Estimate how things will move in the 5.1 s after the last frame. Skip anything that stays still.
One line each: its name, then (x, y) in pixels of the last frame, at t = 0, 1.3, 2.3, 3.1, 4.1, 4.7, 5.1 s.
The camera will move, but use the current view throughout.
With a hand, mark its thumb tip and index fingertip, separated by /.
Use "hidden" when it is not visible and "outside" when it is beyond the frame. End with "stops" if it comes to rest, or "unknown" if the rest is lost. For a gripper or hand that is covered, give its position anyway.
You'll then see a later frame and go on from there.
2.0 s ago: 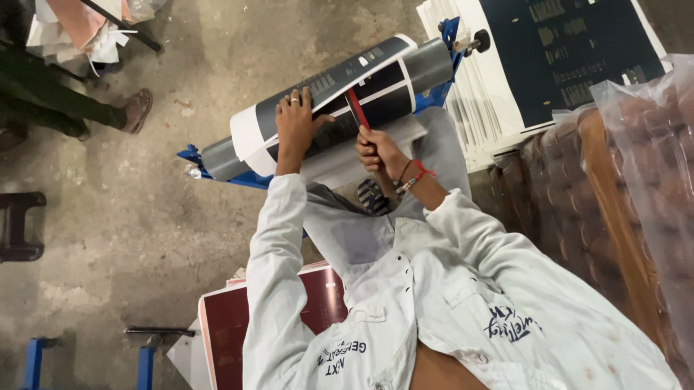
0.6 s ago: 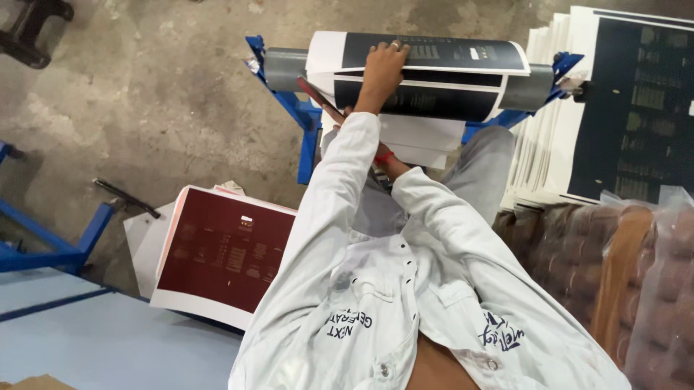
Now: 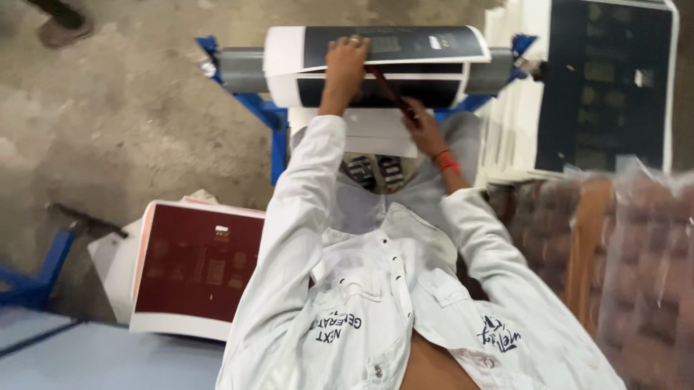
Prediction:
long red-bladed knife with wooden handle: (403, 106) (477, 103) (439, 144) (455, 111) (418, 123) (444, 120) (399, 129)
right hand: (404, 115)/(405, 97) (481, 102)/(478, 102) (455, 146)/(451, 145) (454, 103)/(451, 108) (420, 116)/(417, 119) (439, 112)/(438, 116) (398, 121)/(395, 117)

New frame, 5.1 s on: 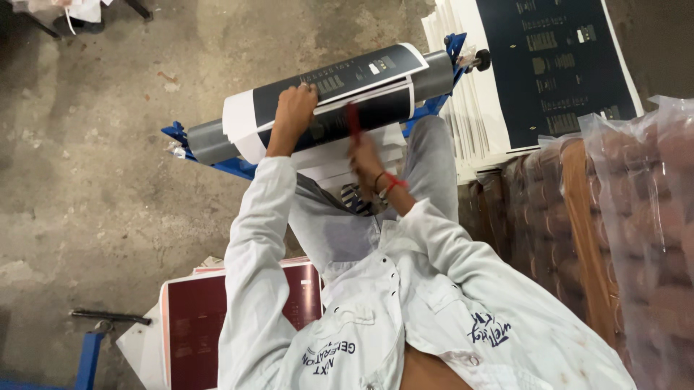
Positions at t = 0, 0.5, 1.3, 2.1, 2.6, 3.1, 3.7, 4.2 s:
long red-bladed knife with wooden handle: (360, 149) (368, 140) (340, 148) (307, 146) (387, 123) (385, 127) (385, 144) (346, 160)
right hand: (356, 143)/(352, 140) (361, 135)/(364, 139) (337, 151)/(334, 148) (305, 157)/(300, 143) (385, 135)/(387, 122) (379, 126)/(373, 130) (382, 145)/(383, 147) (346, 155)/(345, 158)

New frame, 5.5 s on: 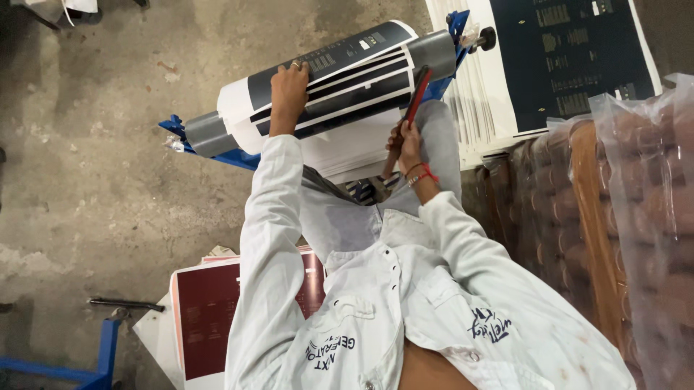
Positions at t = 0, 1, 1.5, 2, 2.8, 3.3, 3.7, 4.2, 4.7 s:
long red-bladed knife with wooden handle: (407, 122) (405, 228) stops
bunch of dark navy printed sheets: (318, 70) (316, 75) (325, 91) (323, 101) (342, 142) (323, 133) (319, 130) (326, 139) (329, 154)
left hand: (298, 89)/(304, 61) (296, 99)/(301, 70) (304, 115)/(307, 93) (309, 143)/(311, 117) (246, 182)/(247, 184) (213, 222)/(236, 203) (308, 200)/(320, 191) (310, 203)/(315, 195) (262, 244)/(272, 237)
right hand: (406, 119)/(401, 125) (404, 233)/(395, 218) (440, 68)/(407, 80) (399, 81)/(393, 80) (429, 198)/(420, 175) (391, 164)/(389, 163) (371, 171)/(368, 167) (397, 81)/(393, 83) (379, 200)/(382, 218)

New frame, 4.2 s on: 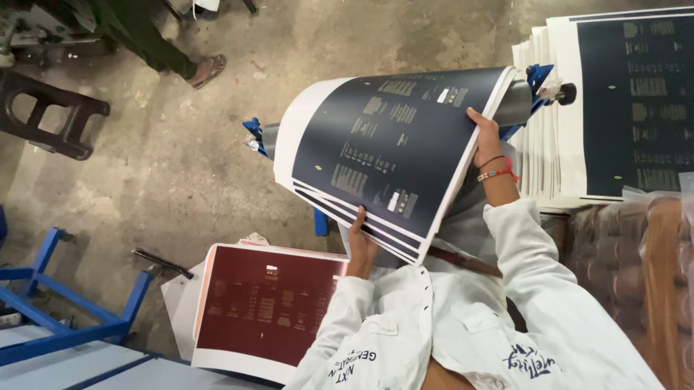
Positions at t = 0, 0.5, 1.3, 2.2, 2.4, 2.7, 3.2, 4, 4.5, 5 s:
bunch of dark navy printed sheets: (388, 154) (387, 168) (381, 190) (358, 93) (371, 74) (406, 122) (399, 146) (397, 151) (435, 104) (431, 111)
left hand: (359, 210)/(365, 204) (306, 238)/(316, 234) (301, 232)/(323, 228) (291, 225)/(277, 213) (354, 221)/(369, 214) (389, 162)/(404, 156) (397, 193)/(408, 194) (388, 220)/(389, 218) (387, 89)/(358, 55) (313, 84)/(303, 95)
right hand: (470, 111)/(465, 113) (427, 221)/(426, 239) (456, 172)/(473, 160) (511, 13)/outside (532, 7)/outside (423, 171)/(406, 159) (430, 211)/(405, 176) unknown

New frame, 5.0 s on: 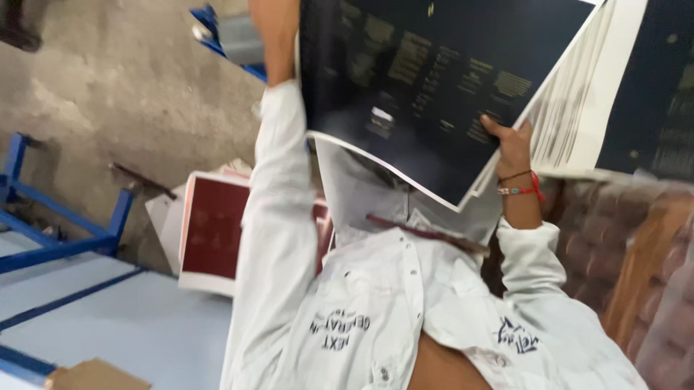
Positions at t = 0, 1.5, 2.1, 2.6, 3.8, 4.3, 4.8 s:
bunch of dark navy printed sheets: (434, 65) (393, 118) (296, 148) (279, 229) (262, 249) (271, 208) (271, 208)
grey roller wrapped in printed sheets on blue stand: (385, 61) (385, 61) (385, 61) (385, 61) (385, 61) (385, 61) outside
left hand: (293, 8)/(280, 21) (298, 142)/(288, 130) (288, 220)/(294, 210) (348, 260)/(341, 261) (324, 258)/(332, 251) (321, 111)/(319, 108) outside
right hand: (482, 123)/(492, 109) (551, 153)/(573, 129) (469, 136)/(477, 109) (313, 186)/(294, 167) (458, 152)/(460, 149) (541, 95)/(548, 89) outside

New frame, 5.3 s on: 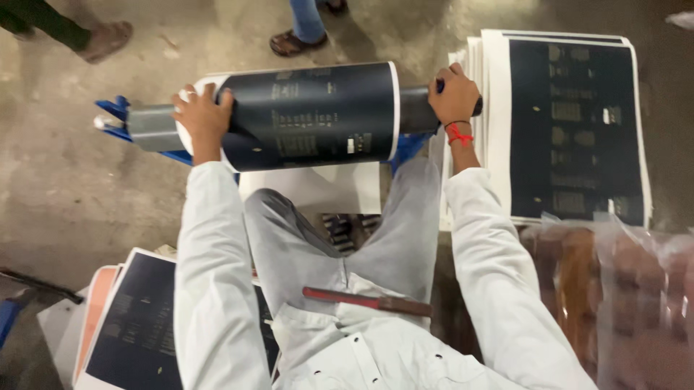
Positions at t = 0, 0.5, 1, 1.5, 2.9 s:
grey roller wrapped in printed sheets on blue stand: (288, 117) (292, 124) (291, 122) (296, 124) (303, 129)
left hand: (229, 95)/(210, 85) (215, 101)/(192, 96) (197, 88)/(178, 101) (189, 101)/(178, 120) (236, 73)/(225, 72)
right hand: (432, 79)/(438, 83) (439, 82)/(443, 89) (440, 79)/(445, 89) (445, 87)/(446, 94) (445, 93)/(448, 108)

